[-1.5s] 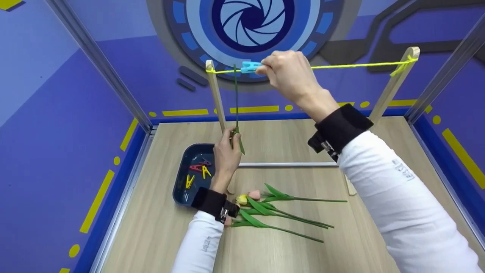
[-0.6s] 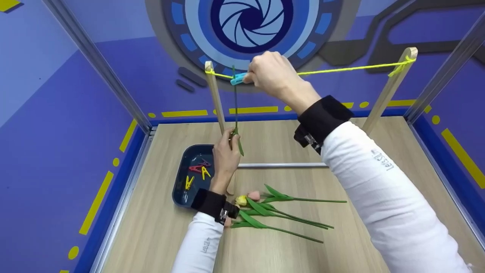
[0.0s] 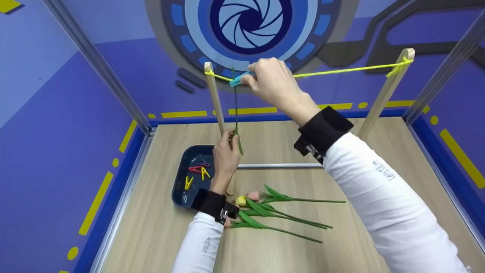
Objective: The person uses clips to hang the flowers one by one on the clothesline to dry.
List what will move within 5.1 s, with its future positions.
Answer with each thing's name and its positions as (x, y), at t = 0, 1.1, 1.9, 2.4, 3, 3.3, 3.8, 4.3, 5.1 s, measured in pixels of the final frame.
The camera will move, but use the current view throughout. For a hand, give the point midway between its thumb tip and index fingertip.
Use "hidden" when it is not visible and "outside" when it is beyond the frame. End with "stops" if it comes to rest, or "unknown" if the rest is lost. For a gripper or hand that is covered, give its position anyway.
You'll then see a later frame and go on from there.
yellow clothespin: (188, 183) (188, 183) (188, 183) (189, 182) (190, 180) (190, 180) (197, 183) (199, 185) (202, 186)
left hand: (240, 136) (240, 141) (231, 155) (207, 165) (200, 181) (200, 185) (205, 191) (201, 187) (201, 192)
right hand: (246, 81) (281, 130) (290, 160) (292, 171) (292, 179) (292, 180) (292, 182) (294, 183) (294, 186)

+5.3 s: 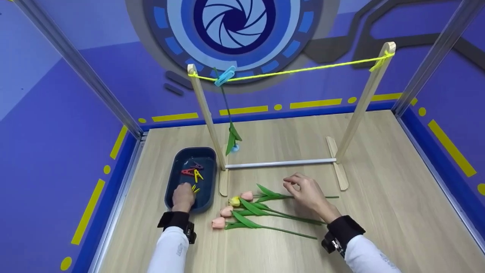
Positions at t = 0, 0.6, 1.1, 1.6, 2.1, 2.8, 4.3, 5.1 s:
yellow clothespin: (195, 189) (198, 178) (218, 176) (241, 182) (257, 187) (266, 190) (271, 189) (272, 189)
left hand: (195, 195) (201, 181) (223, 178) (245, 185) (260, 188) (270, 192) stops
right hand: (286, 185) (283, 181) (279, 180) (276, 184) (272, 188) (272, 194) (277, 192) (278, 192)

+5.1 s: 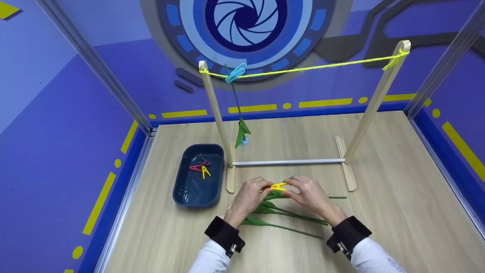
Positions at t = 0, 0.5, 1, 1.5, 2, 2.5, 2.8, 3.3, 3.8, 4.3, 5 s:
yellow clothespin: (279, 187) (285, 184) (293, 178) (296, 177) (296, 178) (295, 180) (296, 179) (295, 178) (294, 178) (294, 176) (293, 173)
pink artificial tulip: (291, 196) (291, 196) (291, 196) (291, 196) (291, 195) (292, 197) (290, 186) (287, 167) (282, 152) (272, 141) (251, 121)
left hand: (277, 190) (275, 191) (277, 193) (286, 197) (284, 197) (280, 197) (278, 191) (275, 176) (273, 164) (265, 156) (254, 142)
right hand: (285, 191) (291, 188) (299, 184) (303, 185) (302, 186) (302, 187) (303, 186) (303, 186) (302, 185) (302, 183) (300, 179)

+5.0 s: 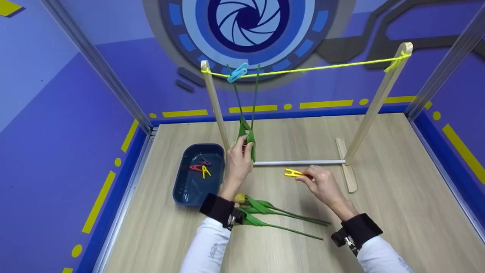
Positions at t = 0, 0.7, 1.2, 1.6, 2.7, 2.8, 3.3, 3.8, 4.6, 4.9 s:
yellow clothespin: (293, 174) (295, 153) (289, 115) (280, 89) (264, 76) (263, 76) (261, 81) (261, 83) (263, 79) (263, 77)
right hand: (300, 180) (303, 159) (297, 122) (288, 95) (272, 81) (271, 81) (270, 85) (268, 88) (272, 74) (281, 86)

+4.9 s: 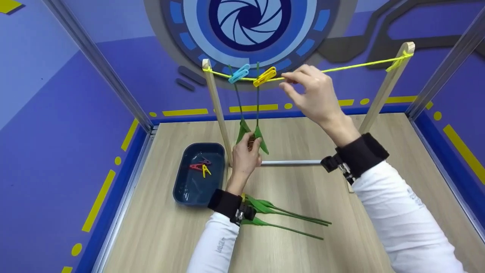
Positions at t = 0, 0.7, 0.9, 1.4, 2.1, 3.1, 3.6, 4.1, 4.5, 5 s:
pink artificial tulip: (258, 118) (264, 110) stops
red clothespin: (196, 166) (196, 166) (196, 166) (196, 166) (194, 166) (195, 170) (195, 180) (198, 180) (200, 181) (201, 183)
yellow clothespin: (205, 170) (205, 170) (205, 170) (206, 170) (207, 170) hidden hidden (210, 184) stops
left hand: (261, 139) (258, 147) (253, 151) (227, 161) (214, 170) (216, 178) (217, 186) (214, 187) (204, 184) (199, 189)
right hand: (283, 85) (288, 122) (289, 131) (292, 148) (293, 158) (289, 164) (288, 169) (289, 171) stops

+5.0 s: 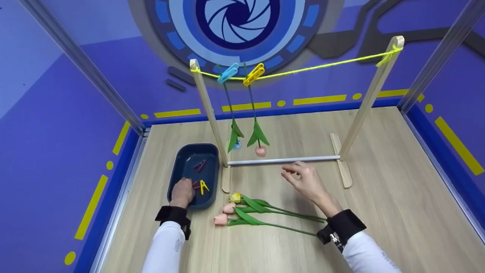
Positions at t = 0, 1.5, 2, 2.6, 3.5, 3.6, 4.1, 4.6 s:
red clothespin: (196, 185) (245, 178) (265, 183) (267, 182) (271, 183) stops
left hand: (194, 190) (250, 181) (269, 185) stops
right hand: (284, 174) (275, 180) (272, 186) (276, 186) (275, 185) (276, 186) stops

